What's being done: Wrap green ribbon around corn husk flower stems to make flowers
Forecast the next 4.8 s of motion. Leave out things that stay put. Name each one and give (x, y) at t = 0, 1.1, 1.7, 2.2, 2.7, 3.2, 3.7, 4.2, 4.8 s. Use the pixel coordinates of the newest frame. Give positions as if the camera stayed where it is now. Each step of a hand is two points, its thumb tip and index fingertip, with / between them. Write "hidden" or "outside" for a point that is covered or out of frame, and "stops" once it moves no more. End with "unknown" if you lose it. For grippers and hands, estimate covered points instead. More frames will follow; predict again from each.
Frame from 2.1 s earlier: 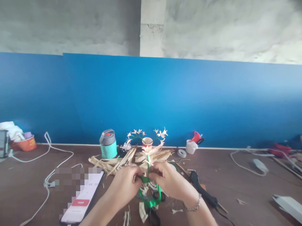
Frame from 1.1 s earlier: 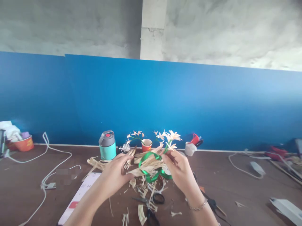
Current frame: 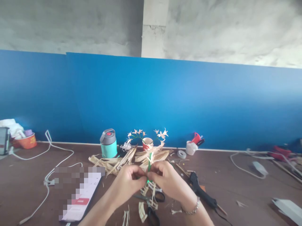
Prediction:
green ribbon: (148, 180) (147, 183) (149, 180) (149, 180) (148, 185) (150, 183) (149, 185) (148, 188) (148, 191)
left hand: (146, 179)/(147, 183) (146, 178)/(143, 181) (147, 179)/(143, 185) (148, 180)/(145, 186) (147, 185)/(144, 186) (145, 176)/(144, 184) (148, 180)/(145, 186) (149, 186)/(147, 192) (150, 188)/(145, 194)
right hand: (150, 175)/(154, 181) (145, 173)/(145, 175) (144, 174)/(149, 179) (142, 171)/(152, 177) (151, 174)/(149, 179) (142, 170)/(148, 177) (145, 174)/(148, 177) (150, 178)/(149, 182) (151, 181)/(150, 185)

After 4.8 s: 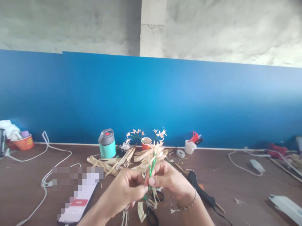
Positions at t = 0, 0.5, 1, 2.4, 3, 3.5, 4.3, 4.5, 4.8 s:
corn husk flower stem: (153, 162) (152, 160) (151, 161) (143, 153) (141, 151) (142, 152) (143, 152) (145, 153) (146, 154)
green ribbon: (146, 191) (150, 187) (149, 186) (141, 184) (146, 183) stops
left hand: (148, 187)/(143, 193) (146, 182)/(142, 188) (146, 181)/(144, 187) (141, 166)/(139, 173) (141, 165)/(138, 173) (141, 165)/(138, 172) (142, 166)/(140, 173) (144, 168)/(142, 175) (145, 169)/(145, 176)
right hand: (149, 180)/(148, 185) (144, 175)/(146, 180) (144, 174)/(149, 180) (148, 176)/(145, 177) (149, 158)/(151, 161) (152, 162)/(151, 163) (151, 164)/(150, 164) (148, 162)/(146, 161) (147, 161)/(146, 163)

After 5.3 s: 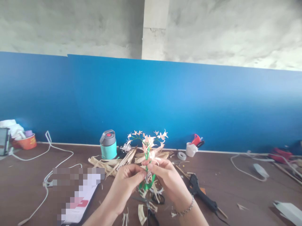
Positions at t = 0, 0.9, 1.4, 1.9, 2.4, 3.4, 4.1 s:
corn husk flower stem: (147, 155) (147, 154) (146, 153) (154, 155) (153, 154) (152, 158) (150, 158)
small corn husk blossom: (152, 156) (148, 155) (149, 156) (150, 157) (147, 159) (146, 160) hidden
left hand: (147, 171)/(145, 178) (148, 169)/(144, 178) (147, 168)/(143, 177) (148, 176)/(143, 183) (148, 176)/(142, 183) (144, 182)/(138, 183) (142, 177)/(141, 186)
right hand: (147, 165)/(146, 167) (147, 168)/(148, 163) (146, 167)/(147, 162) (150, 172)/(149, 178) (147, 171)/(146, 176) (147, 174)/(143, 176) (143, 172)/(146, 176)

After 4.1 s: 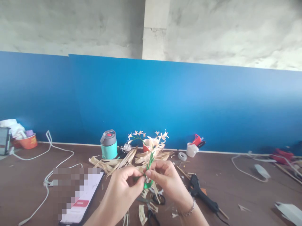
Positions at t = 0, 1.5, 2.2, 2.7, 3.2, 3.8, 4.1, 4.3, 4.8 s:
corn husk flower stem: (151, 158) (149, 158) (150, 158) (147, 157) (144, 156) (149, 157) (149, 158) (150, 157) (145, 161)
green ribbon: (147, 185) (147, 185) (149, 187) (148, 187) (148, 190) (148, 187) (149, 188) (146, 185) (142, 199)
left hand: (143, 178)/(142, 187) (145, 179)/(146, 185) (149, 178)/(144, 186) (145, 177)/(146, 186) (146, 175)/(146, 186) (148, 180)/(144, 185) (148, 182)/(146, 183) (145, 181)/(148, 185) (146, 190)/(143, 196)
right hand: (144, 172)/(147, 176) (146, 171)/(148, 178) (148, 175)/(149, 177) (144, 171)/(147, 177) (145, 168)/(150, 174) (149, 173)/(147, 179) (151, 175)/(150, 179) (151, 172)/(151, 176) (150, 183)/(148, 185)

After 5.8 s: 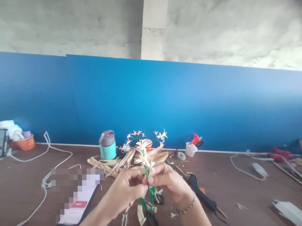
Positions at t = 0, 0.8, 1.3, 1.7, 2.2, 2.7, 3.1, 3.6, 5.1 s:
green ribbon: (148, 201) (147, 200) (149, 199) (147, 193) (150, 198) (149, 202) (146, 196) stops
small corn husk blossom: (151, 165) (144, 160) (145, 161) hidden hidden hidden hidden hidden hidden
left hand: (147, 185)/(143, 191) (148, 181)/(142, 187) (146, 183)/(141, 187) (146, 180)/(143, 186) (147, 179)/(143, 185) (149, 187)/(144, 189) (147, 179)/(142, 186) (146, 179)/(143, 184) (149, 177)/(143, 184)
right hand: (148, 180)/(147, 181) (146, 175)/(149, 178) (145, 176)/(149, 181) (141, 172)/(148, 175) (141, 171)/(148, 172) (149, 178)/(147, 181) (143, 171)/(150, 176) (143, 172)/(151, 176) (141, 171)/(148, 174)

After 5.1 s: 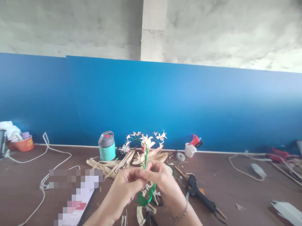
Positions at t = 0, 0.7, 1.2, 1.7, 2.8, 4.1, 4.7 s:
left hand: (148, 178)/(143, 185) (146, 187)/(140, 187) (144, 181)/(143, 194) (147, 181)/(144, 189) (143, 178)/(138, 183) (145, 180)/(141, 187) (148, 187)/(142, 190)
right hand: (140, 172)/(147, 175) (146, 176)/(146, 182) (143, 176)/(148, 180) (147, 178)/(151, 184) (146, 169)/(144, 175) (141, 174)/(145, 177) (146, 179)/(147, 182)

